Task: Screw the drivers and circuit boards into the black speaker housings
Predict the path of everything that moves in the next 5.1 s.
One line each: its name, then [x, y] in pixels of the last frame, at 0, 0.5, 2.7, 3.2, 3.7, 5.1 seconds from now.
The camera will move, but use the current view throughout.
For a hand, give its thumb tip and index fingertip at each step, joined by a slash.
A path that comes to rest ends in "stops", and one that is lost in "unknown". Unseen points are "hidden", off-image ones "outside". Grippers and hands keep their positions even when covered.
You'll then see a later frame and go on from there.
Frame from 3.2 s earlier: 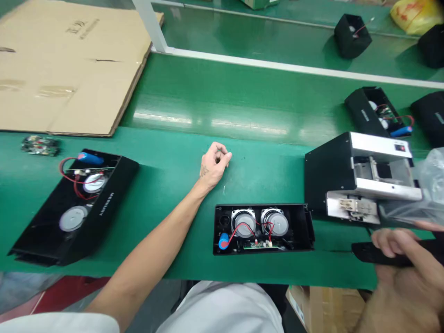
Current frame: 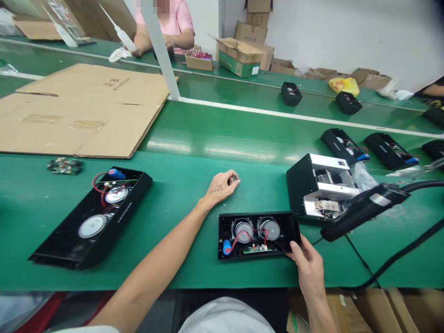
black speaker housing: [259, 235] [260, 268] [228, 133] [257, 140] stops
black speaker housing: [94, 218] [94, 218] [94, 218] [94, 218] [213, 218] [245, 234]
green circuit board: [115, 182] [115, 182] [115, 182] [115, 182] [220, 185] [262, 223]
left hand: [241, 183]/[239, 183] [240, 267]/[253, 215] [219, 149]/[227, 151] [40, 215]/[48, 203] [201, 220]/[200, 205] [232, 250]/[230, 237]
right hand: [292, 242]/[290, 231] [274, 216]/[276, 196] unknown

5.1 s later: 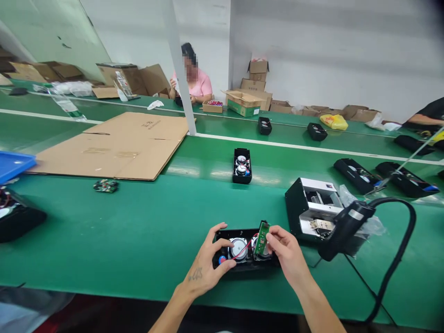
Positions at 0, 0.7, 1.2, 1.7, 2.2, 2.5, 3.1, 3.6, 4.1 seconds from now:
black speaker housing: [246, 250] [251, 251] [250, 250] [250, 249] [253, 251] [253, 253] [252, 236] [253, 237] [249, 243]
green circuit board: [262, 239] [267, 259] [258, 244] hidden hidden hidden hidden hidden hidden
left hand: [234, 260]/[232, 250] [236, 231]/[240, 228] [237, 252]/[237, 258] [232, 262]/[239, 254] [230, 271]/[242, 263] [236, 269]/[241, 267] [244, 255]/[231, 244] [247, 256]/[232, 247] [238, 261]/[235, 254]
right hand: [268, 231]/[267, 237] [268, 260]/[265, 255] [260, 240]/[254, 232] [254, 255]/[238, 258] [260, 271]/[242, 273] [253, 284]/[244, 277] [248, 248]/[240, 240] [244, 249]/[238, 237] [263, 240]/[262, 225]

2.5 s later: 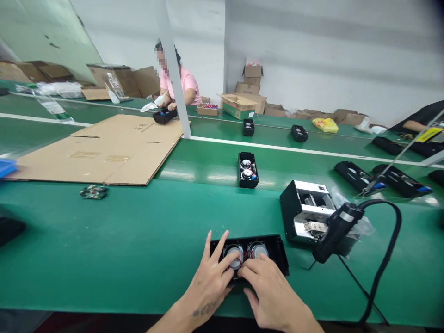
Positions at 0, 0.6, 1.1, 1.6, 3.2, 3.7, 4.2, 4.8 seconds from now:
black speaker housing: [248, 258] [247, 242] [248, 243] [244, 249] [250, 251] stops
black electric screwdriver: [338, 231] [338, 231] [338, 231] [338, 231] [309, 251] [287, 255] [270, 259] [390, 225]
left hand: [231, 276]/[236, 274] [239, 261]/[226, 251] [242, 263]/[227, 254] [234, 267]/[230, 261] [241, 276]/[241, 267] [243, 273]/[248, 259] [243, 268]/[252, 257] [255, 279]/[253, 262]
right hand: [249, 291]/[239, 284] [243, 254]/[235, 246] [240, 255]/[233, 243] [258, 246]/[256, 230] [262, 250]/[273, 232] unknown

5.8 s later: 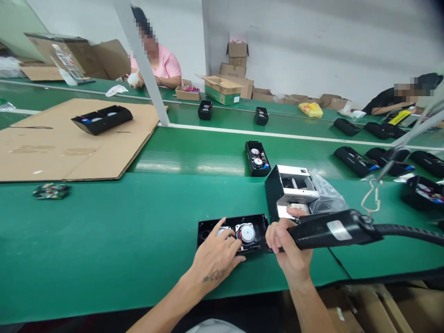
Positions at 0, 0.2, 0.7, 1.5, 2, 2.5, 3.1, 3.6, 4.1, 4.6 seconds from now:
black speaker housing: [234, 238] [234, 238] [235, 240] [233, 237] [233, 237] [233, 235] [234, 237] [247, 235] [236, 241] [234, 236]
black electric screwdriver: [323, 231] [344, 240] [369, 262] [315, 235] [309, 234] [310, 233] [362, 246] [328, 236] [332, 242] [348, 198]
left hand: [245, 257]/[239, 249] [250, 255]/[251, 246] [247, 254]/[252, 259] [239, 253]/[239, 248] [240, 252]/[240, 249] [242, 252]/[241, 248] [244, 243]/[245, 249] [253, 222]/[251, 232] [302, 179]/[302, 180] [251, 259]/[242, 243]
right hand: [280, 226]/[290, 216] [299, 234]/[310, 226] [311, 247]/[326, 232] [276, 230]/[284, 219] [270, 228]/[278, 219] [271, 227]/[280, 218] [322, 229]/[339, 218] [311, 226]/[310, 221] [311, 231]/[315, 226] [323, 186]/[329, 190]

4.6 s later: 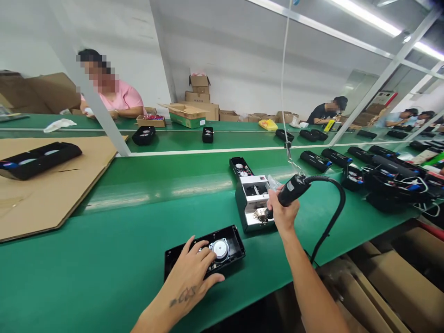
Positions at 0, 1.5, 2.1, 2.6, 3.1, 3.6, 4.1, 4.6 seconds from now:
black electric screwdriver: [288, 194] [270, 230] [266, 234] [257, 233] [259, 233] [270, 239] [274, 243] [278, 252]
left hand: [224, 276]/[216, 262] [223, 269]/[221, 269] [223, 267]/[223, 271] [221, 279]/[217, 269] [221, 278]/[217, 269] [225, 268]/[223, 269] [224, 267]/[222, 271] [222, 269]/[221, 276]
right hand: [269, 188]/[276, 191] [242, 234]/[248, 227] [237, 238]/[243, 231] [230, 237]/[236, 228] [231, 237]/[236, 230] [245, 240]/[249, 232] [247, 242]/[251, 232] [247, 249]/[251, 243]

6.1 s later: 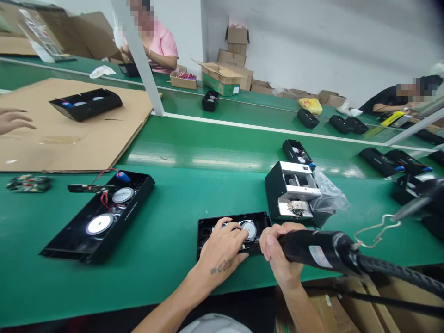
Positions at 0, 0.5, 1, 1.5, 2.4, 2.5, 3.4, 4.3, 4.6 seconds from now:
black electric screwdriver: [310, 249] [284, 202] [281, 199] [271, 202] [288, 208] [287, 206] [242, 191] [237, 195] [249, 193]
left hand: [246, 253]/[246, 243] [247, 255]/[245, 240] [245, 258]/[247, 243] [210, 259]/[215, 231] [214, 259]/[211, 228] [215, 260]/[210, 225] stops
right hand: [270, 233]/[280, 233] [259, 199]/[269, 199] [253, 197]/[263, 197] [242, 201]/[253, 200] [253, 206]/[264, 198] [245, 204]/[258, 195] [217, 193]/[230, 191] [206, 199]/[220, 196] [220, 196]/[232, 193]

